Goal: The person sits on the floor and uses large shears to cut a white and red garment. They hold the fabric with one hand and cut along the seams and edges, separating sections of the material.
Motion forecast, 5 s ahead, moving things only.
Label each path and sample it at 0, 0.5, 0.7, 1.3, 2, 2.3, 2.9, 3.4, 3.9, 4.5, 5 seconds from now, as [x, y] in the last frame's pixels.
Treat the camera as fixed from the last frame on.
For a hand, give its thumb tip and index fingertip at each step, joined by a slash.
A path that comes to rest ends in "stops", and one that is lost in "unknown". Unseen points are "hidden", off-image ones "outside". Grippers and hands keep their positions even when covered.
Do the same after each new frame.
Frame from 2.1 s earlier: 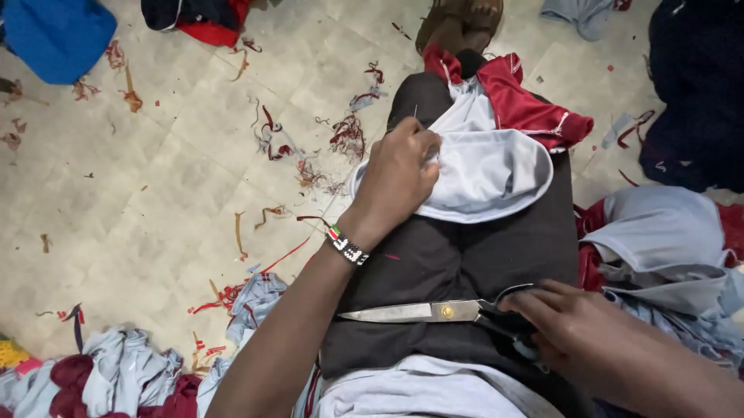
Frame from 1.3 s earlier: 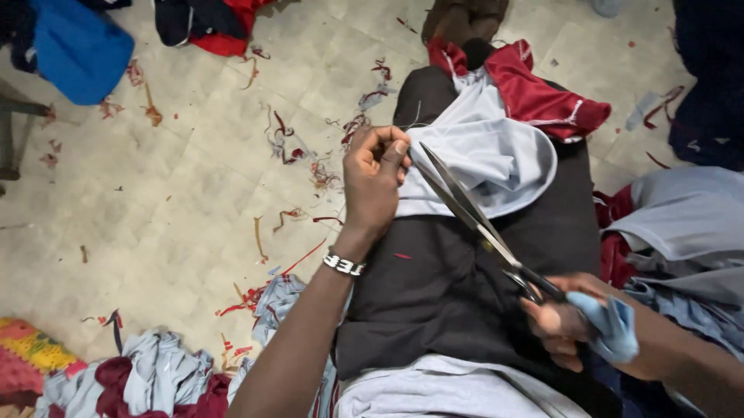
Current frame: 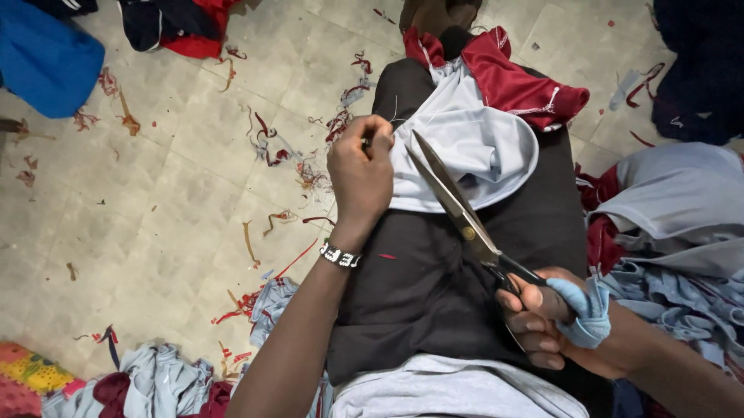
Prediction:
large metal shears with blue-wrapped handle: [472, 232] [469, 231] [462, 230] [453, 223] [498, 219] [497, 224] [472, 208] [508, 59] [547, 182] [477, 226] [476, 250]
white and red garment: [474, 130] [482, 129] [478, 130] [479, 129] [480, 135] [487, 133] [481, 135] [451, 148] [433, 137] [433, 151] [434, 148]
left hand: [385, 134]/[391, 135] [398, 137]/[403, 136] [393, 135]/[395, 135] [389, 130]/[392, 135] [438, 137]/[431, 121] [433, 124]/[433, 119] [379, 117]/[381, 117] [353, 185]/[349, 178] [298, 119]/[299, 110] [366, 189]/[367, 181] [365, 188]/[366, 184]
right hand: [531, 293]/[517, 305] [527, 276]/[514, 306] [520, 273]/[507, 305] [512, 258]/[497, 295] [543, 286]/[522, 302] [547, 279]/[520, 302] [494, 281]/[503, 286] [547, 110]/[546, 104] [515, 261]/[539, 246] [512, 276]/[525, 298] [534, 302]/[541, 319]

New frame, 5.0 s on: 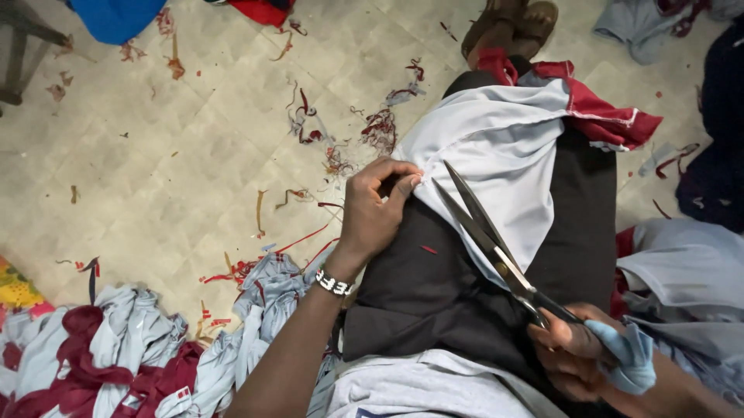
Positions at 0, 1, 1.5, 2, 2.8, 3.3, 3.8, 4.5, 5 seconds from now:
large metal shears with blue-wrapped handle: [506, 267] [495, 269] [491, 259] [501, 276] [483, 260] [483, 265] [462, 235] [450, 121] [492, 188]
white and red garment: [502, 157] [492, 152] [496, 153] [503, 150] [494, 153] stops
left hand: [416, 180]/[418, 176] [397, 183]/[399, 180] [402, 197]/[401, 167] [408, 180]/[412, 178] [401, 183]/[401, 180] [393, 181]/[393, 178] [380, 178]/[380, 174] [376, 169]/[375, 122] [401, 176]/[409, 171]
right hand: [557, 331]/[556, 348] [564, 314]/[556, 345] [552, 315]/[543, 337] [569, 334]/[561, 355] [551, 294]/[534, 332] [545, 312]/[553, 345] [497, 305]/[496, 309] [440, 205]/[467, 182] [501, 269]/[509, 267]

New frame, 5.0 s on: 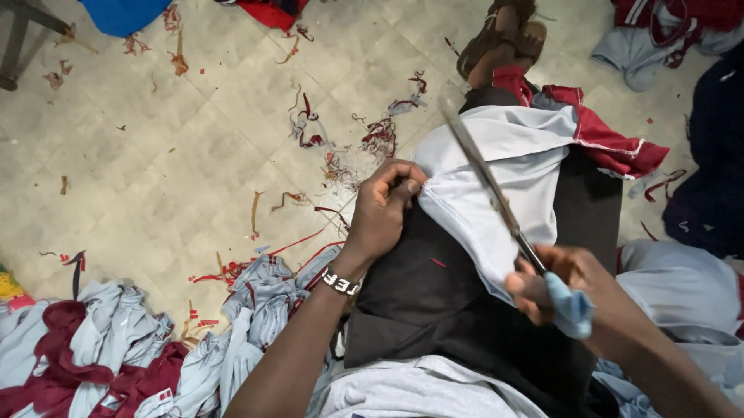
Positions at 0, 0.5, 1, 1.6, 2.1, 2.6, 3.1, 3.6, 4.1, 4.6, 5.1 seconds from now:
large metal shears with blue-wrapped handle: [502, 206] [483, 268] [465, 256] [422, 149] [592, 116] outside [714, 201] [689, 89] [655, 185] [522, 181] [530, 292]
white and red garment: [502, 172] [500, 171] [502, 170] [505, 159] [540, 174] [673, 148] [605, 151] [567, 149] [553, 153] [548, 157] [531, 155]
left hand: [414, 188]/[423, 183] [404, 187]/[410, 185] [415, 193]/[418, 191] [415, 168]/[417, 172] [531, 168]/[543, 143] [495, 80]/[502, 68] [554, 48]/[546, 20] [561, 137]/[582, 113] [497, 89]/[501, 100] [481, 199]/[486, 196] [444, 201]/[446, 193]
right hand: [508, 284]/[514, 282] [540, 316]/[538, 350] [502, 309]/[519, 349] [457, 215]/[463, 204] [543, 194]/[573, 199] outside [628, 262]/[686, 279] [583, 168]/[611, 165] [566, 237]/[597, 231] [507, 260]/[527, 257] [589, 373]/[584, 372]

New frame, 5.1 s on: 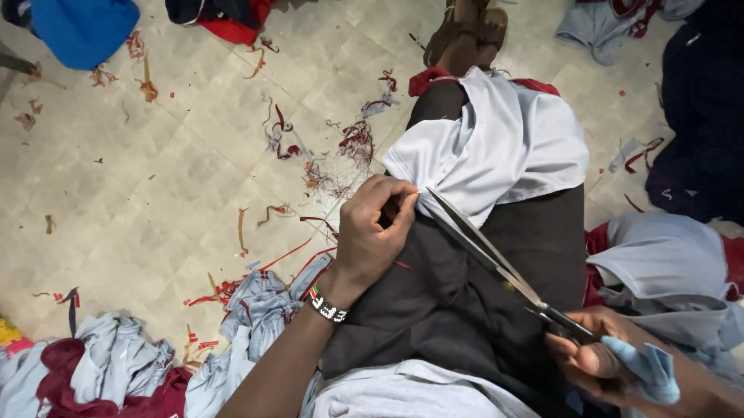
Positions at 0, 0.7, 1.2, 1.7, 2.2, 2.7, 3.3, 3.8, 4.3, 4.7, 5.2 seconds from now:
large metal shears with blue-wrapped handle: [513, 281] [461, 252] [482, 206] [636, 188] [680, 213] [665, 208] [653, 182] [584, 145] [606, 159] [603, 196] [574, 307]
white and red garment: [494, 145] [497, 145] [494, 144] [568, 202] [579, 213] [577, 205] [560, 177] [531, 156] [537, 160] [537, 164] [545, 177]
left hand: [413, 200]/[413, 192] [400, 209]/[398, 199] [388, 198]/[366, 125] [527, 188]/[532, 179] [383, 132]/[383, 134] [389, 146]/[395, 142] [494, 155]/[477, 151] [492, 227]/[492, 215] [529, 218]/[529, 212] [512, 208]/[519, 214] [501, 205]/[507, 208]
right hand: [574, 356]/[573, 355] [500, 321]/[505, 325] [476, 280]/[495, 271] [592, 242]/[610, 250] [643, 283]/[656, 285] [634, 280]/[637, 276] [621, 250]/[652, 244] [550, 210]/[571, 211] [554, 218]/[584, 228] [564, 262]/[586, 265] [623, 380]/[610, 388]

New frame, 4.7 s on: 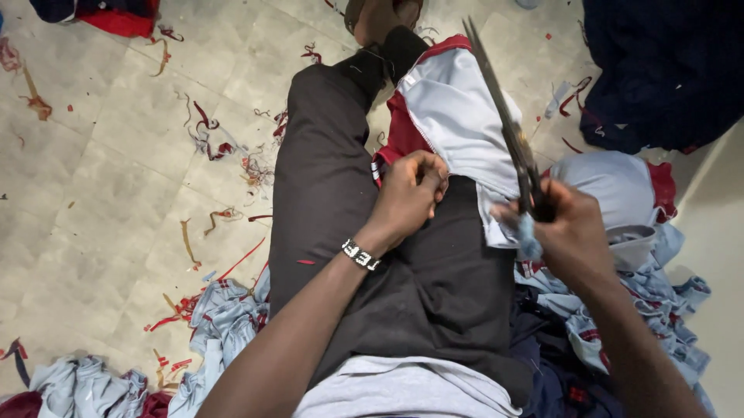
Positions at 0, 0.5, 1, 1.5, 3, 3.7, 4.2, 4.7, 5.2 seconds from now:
large metal shears with blue-wrapped handle: [520, 145] [513, 258] [492, 246] [505, 267] [494, 258] [494, 169] [488, 91] [523, 60] outside
white and red garment: [453, 125] [465, 137] [468, 137] [464, 134] [471, 133] [470, 127] [444, 116] [457, 102] [525, 117]
left hand: [439, 174]/[446, 179] [430, 173]/[436, 175] [433, 180]/[438, 182] [413, 179]/[414, 175] [421, 181]/[425, 177] [260, 160]/[257, 125] [426, 172]/[409, 189] [428, 96]/[413, 97] [359, 61]/[333, 15]
right hand: [496, 217]/[517, 215] [563, 317]/[556, 327] [538, 301]/[539, 319] [551, 318]/[553, 344] [544, 307]/[533, 325] [514, 248]/[525, 240] [465, 162]/[490, 158] [468, 136]/[497, 140] [398, 89]/[417, 82]

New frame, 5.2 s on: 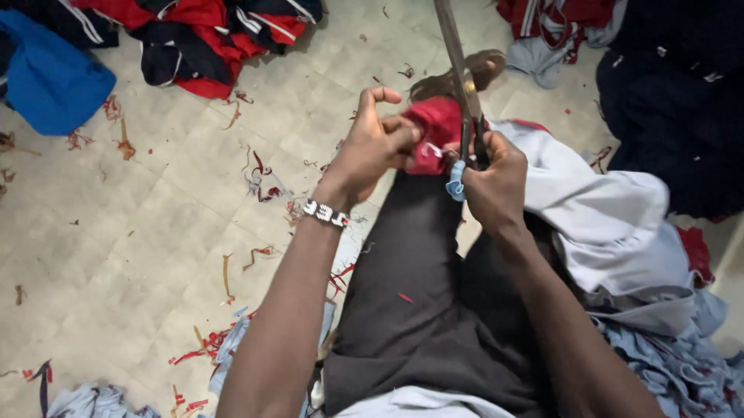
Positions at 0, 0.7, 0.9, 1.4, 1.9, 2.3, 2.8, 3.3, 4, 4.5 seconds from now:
large metal shears with blue-wrapped handle: [467, 88] [462, 97] [468, 96] [471, 100] [482, 108] [453, 118] [458, 127] [461, 225] [441, 235] [455, 238]
white and red garment: [558, 186] [556, 177] [557, 173] [547, 173] [536, 182] [526, 188] [521, 184] [510, 179] stops
left hand: [415, 133]/[397, 98] [424, 158]/[428, 118] [422, 145]/[434, 133] [405, 142]/[396, 166] [409, 148]/[424, 107] [395, 160]/[405, 123] [415, 183]/[417, 176] [395, 169]/[399, 169] stops
right hand: [445, 156]/[461, 152] [441, 161]/[465, 162] [441, 161]/[460, 159] [439, 162]/[458, 162] [439, 172]/[459, 168] [420, 185]/[440, 182] [424, 189]/[448, 183] [499, 281]/[497, 305] [469, 282]/[466, 310] [495, 294]/[495, 320]

